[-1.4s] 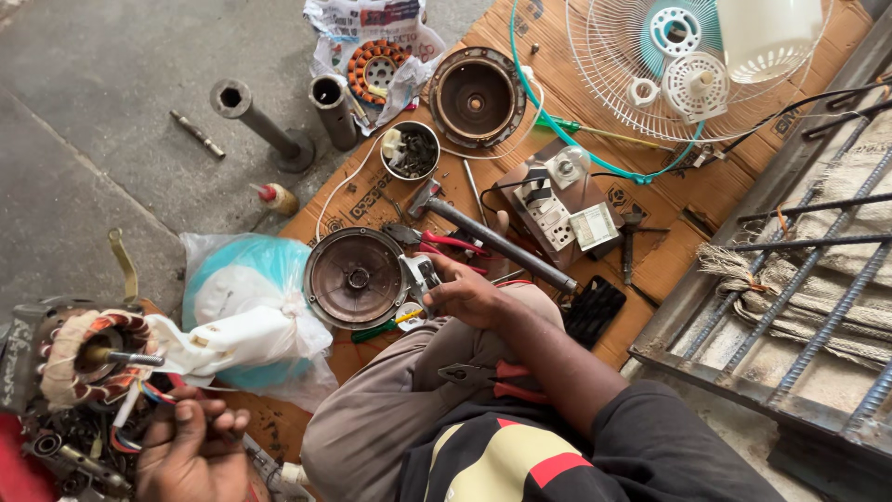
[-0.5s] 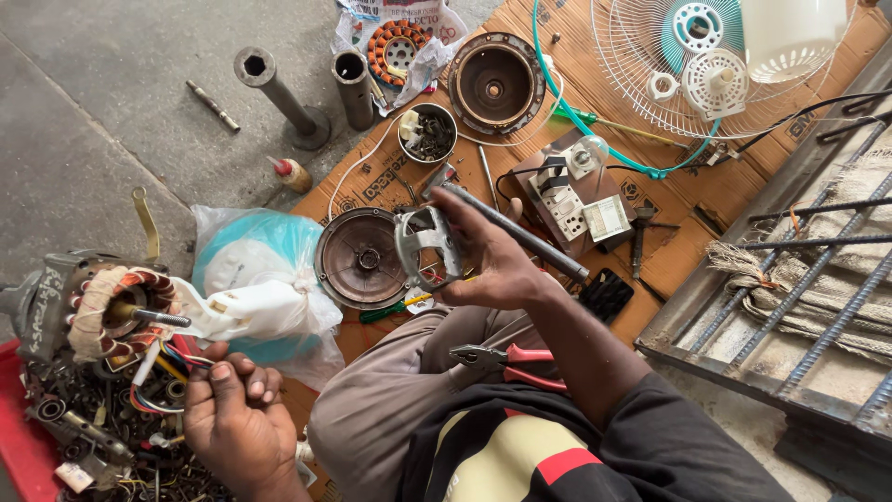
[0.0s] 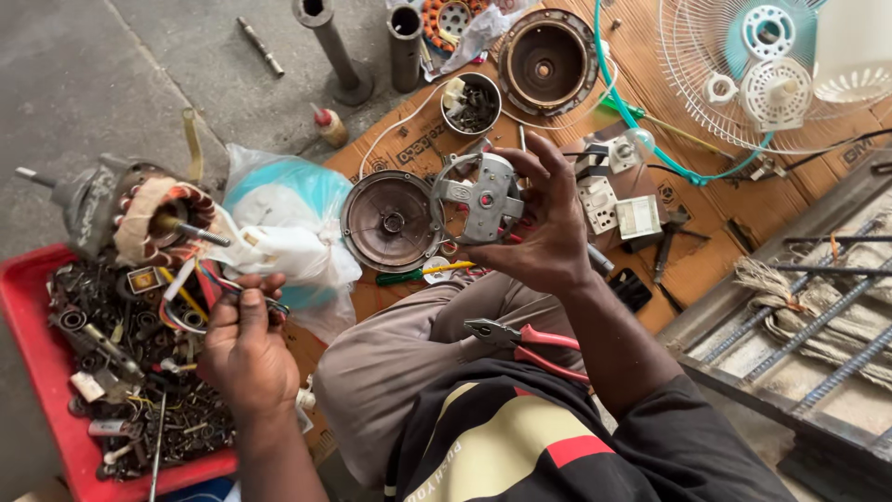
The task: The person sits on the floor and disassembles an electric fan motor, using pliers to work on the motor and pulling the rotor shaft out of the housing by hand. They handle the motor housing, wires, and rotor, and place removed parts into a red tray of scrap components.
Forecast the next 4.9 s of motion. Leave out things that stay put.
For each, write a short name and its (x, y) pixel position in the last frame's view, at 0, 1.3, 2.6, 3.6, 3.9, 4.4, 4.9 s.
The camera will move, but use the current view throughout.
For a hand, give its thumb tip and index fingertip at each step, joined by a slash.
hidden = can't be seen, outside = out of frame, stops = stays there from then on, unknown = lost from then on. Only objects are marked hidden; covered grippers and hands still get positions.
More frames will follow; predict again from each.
electric fan motor with shaft and coloured wires: (139, 216) (189, 195) (191, 214) (179, 222) (182, 225) (209, 184) (209, 197)
grey metal motor end cover: (479, 198) (389, 267) (484, 236) stops
left hand: (261, 295)/(264, 283) (309, 278)/(302, 266) (303, 287)/(299, 278) (142, 175)/(109, 214) (136, 184)/(85, 217) (127, 170)/(110, 182) (118, 162)/(163, 142)
right hand: (467, 261)/(528, 139) (411, 318)/(396, 224) (229, 311)/(233, 168) (202, 280)/(198, 193) (201, 285)/(202, 193) (211, 215)/(242, 177) (203, 160)/(221, 194)

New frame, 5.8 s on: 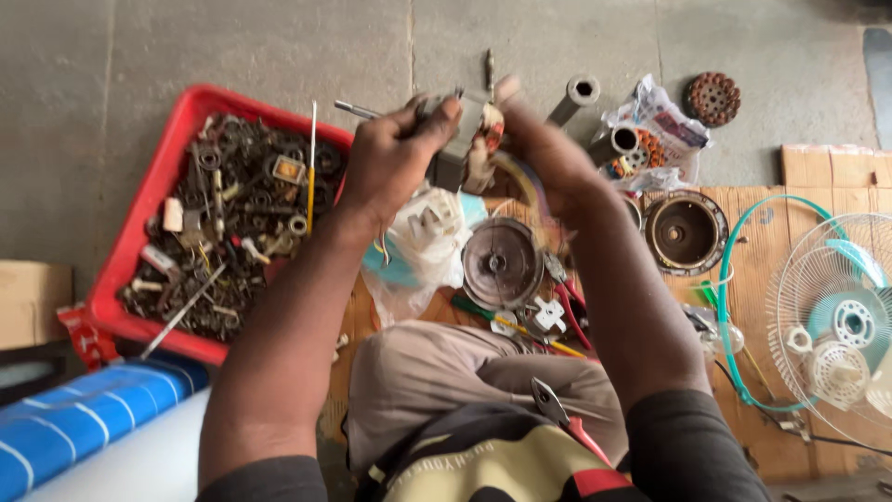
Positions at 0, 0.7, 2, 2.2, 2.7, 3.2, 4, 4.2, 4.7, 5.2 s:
electric fan motor with shaft and coloured wires: (457, 139) (459, 123) (462, 126) (461, 129) (457, 126) (432, 142) (445, 139) (444, 139) (454, 131) (445, 143)
left hand: (449, 102)/(457, 121) (464, 129)/(407, 96) (464, 176)/(439, 78) (468, 179)/(441, 77) (471, 178)/(439, 79) (451, 156)/(437, 122) (477, 133)/(459, 101) (476, 135)/(461, 101) (482, 129)/(463, 92) (477, 153)/(456, 93)
right hand: (503, 100)/(463, 126) (481, 177)/(486, 100) (499, 118)/(483, 90) (497, 122)/(479, 93) (498, 117)/(480, 92) (445, 135)/(466, 105) (462, 186)/(447, 160) (461, 192)/(453, 162) (503, 130)/(473, 149) (480, 142)/(463, 157)

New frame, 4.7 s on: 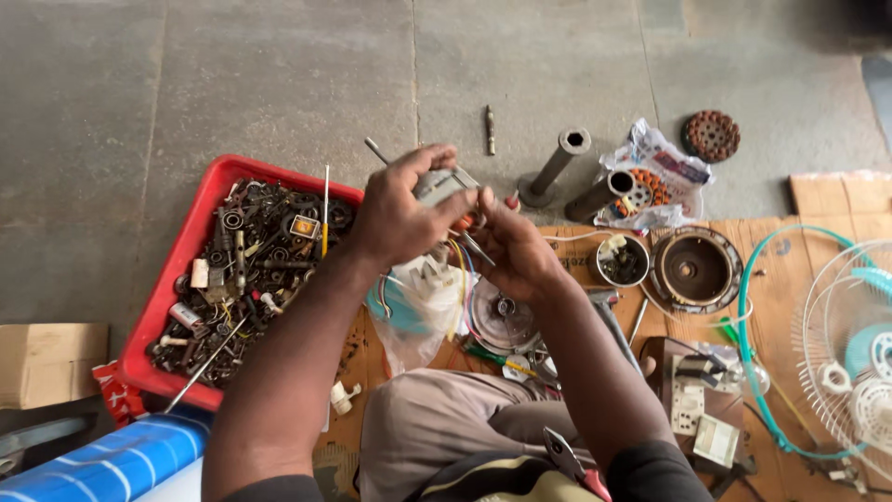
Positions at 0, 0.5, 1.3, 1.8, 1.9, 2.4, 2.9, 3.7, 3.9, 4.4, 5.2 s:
electric fan motor with shaft and coloured wires: (446, 195) (437, 209) (424, 196) (427, 203) (433, 200) (410, 204) (439, 194) (434, 191) (446, 196) (443, 214) (409, 217)
left hand: (471, 195)/(451, 160) (464, 220)/(442, 165) (455, 210)/(403, 162) (426, 266)/(392, 159) (433, 262)/(406, 163) (412, 252)/(389, 172) (448, 249)/(414, 168) (451, 246)/(436, 181) (461, 182)/(437, 145) (443, 220)/(464, 191) unknown
right hand: (495, 190)/(468, 209) (473, 203)/(458, 217) (502, 274)/(462, 186) (466, 285)/(468, 182) (475, 247)/(466, 172) (433, 201)/(423, 169) (465, 183)/(449, 160) (472, 194)/(455, 167) (470, 241)/(504, 171) (474, 225)/(478, 205) (622, 368)/(624, 360)

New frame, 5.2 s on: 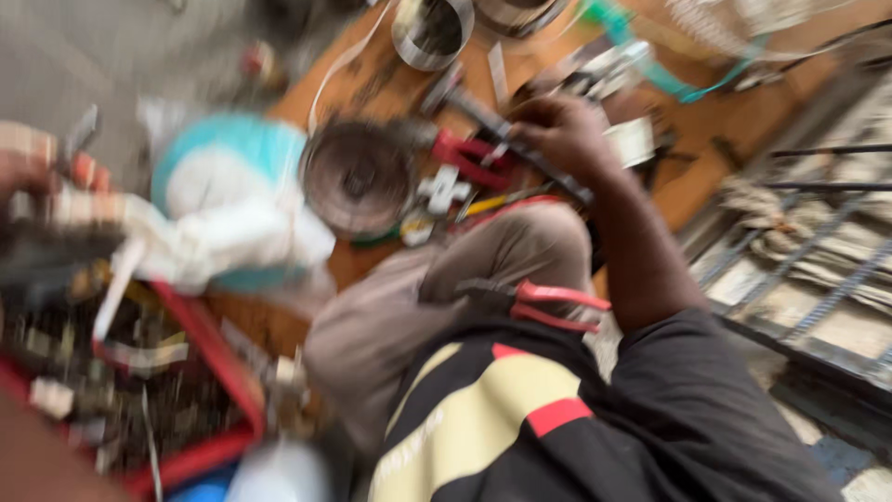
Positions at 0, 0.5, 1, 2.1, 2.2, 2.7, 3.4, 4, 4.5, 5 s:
electric fan motor with shaft and coloured wires: (61, 223) (48, 243) (42, 243) (85, 207) (84, 205) (80, 198) (75, 170) (94, 172) (111, 144) (93, 168)
grey metal motor end cover: (442, 191) (429, 200) hidden outside outside outside outside (14, 162) (24, 138) (18, 127)
right hand: (510, 135)/(510, 121) (439, 220)/(439, 158) (434, 213)/(446, 126) (146, 158)/outside (138, 152)/outside (152, 149)/outside (149, 181)/outside (208, 169)/(108, 8) (237, 125)/outside (229, 111)/outside

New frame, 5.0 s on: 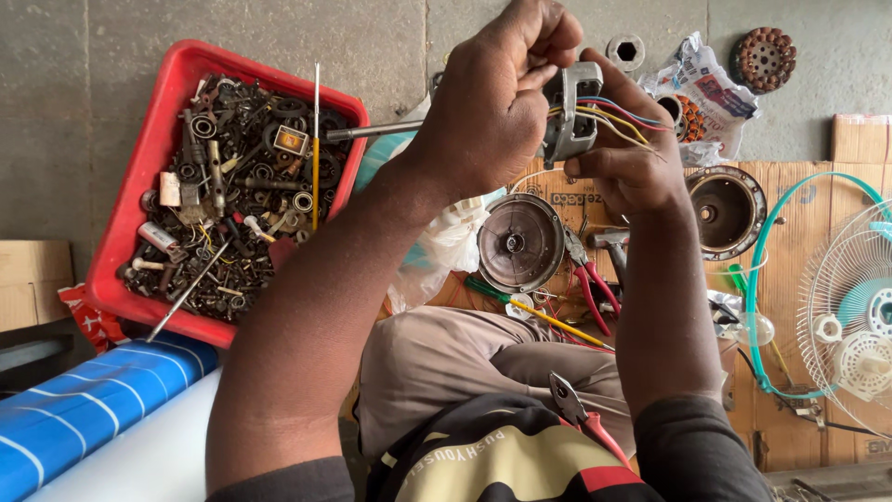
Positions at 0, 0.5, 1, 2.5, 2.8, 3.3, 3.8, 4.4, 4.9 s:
electric fan motor with shaft and coloured wires: (515, 141) (498, 144) (480, 148) (469, 166) (459, 138) (477, 126) stops
grey metal motor end cover: (571, 114) (554, 112) (501, 137) (496, 182) (455, 196) (492, 184) (499, 173) stops
left hand: (532, 71)/(563, 50) (544, 94)/(567, 58) (477, 95)/(484, 64) (459, 76)/(466, 60) (445, 255)/(438, 102) (433, 303)/(427, 117) (516, 219)/(466, 85) (517, 219)/(460, 87) (514, 210)/(462, 87)
right hand: (579, 172)/(578, 56) (542, 157)/(572, 61) (512, 192)/(520, 87) (450, 237)/(527, 167) (486, 246)/(511, 194) (581, 145)/(509, 78) (570, 118)/(511, 86) (576, 98)/(495, 63) (575, 91)/(494, 67)

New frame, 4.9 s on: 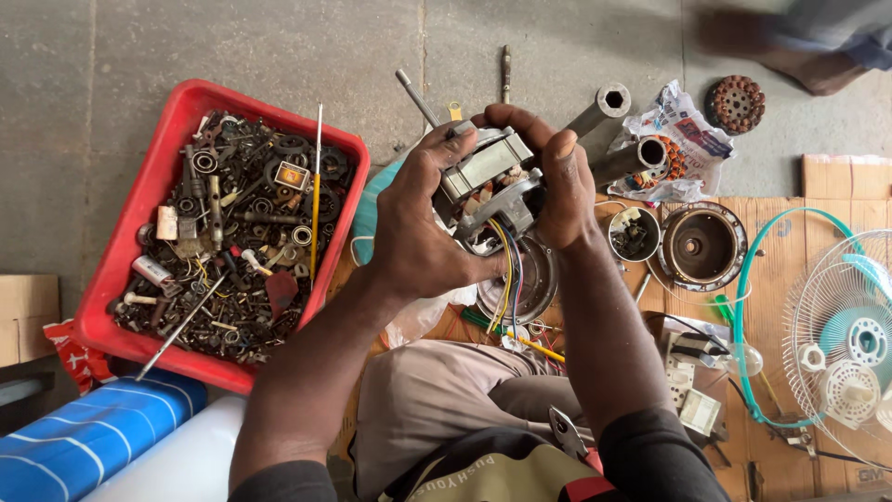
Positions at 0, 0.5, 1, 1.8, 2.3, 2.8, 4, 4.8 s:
electric fan motor with shaft and coloured wires: (482, 167) (483, 166) (491, 162) (494, 164) (511, 172) (469, 183) (425, 185) (454, 174)
grey metal motor end cover: (500, 211) (500, 199) (506, 197) (512, 192) (531, 170) (489, 182) hidden (473, 168)
large red-handled pliers: (580, 449) (580, 449) (580, 449) (580, 449) (580, 462) (607, 399) (585, 260) (557, 281)
left hand: (515, 248)/(466, 134) (506, 237)/(471, 135) (509, 231)/(478, 110) (526, 227)/(468, 105) (570, 129)/(489, 90) (524, 147)/(485, 139) (480, 189)/(456, 143) (492, 114)/(433, 98)
right hand: (574, 139)/(493, 112) (578, 120)/(488, 106) (582, 112)/(494, 109) (612, 122)/(544, 123) (598, 495)/outside (614, 445)/(607, 421) (524, 312)/(560, 239) (497, 312)/(553, 234)

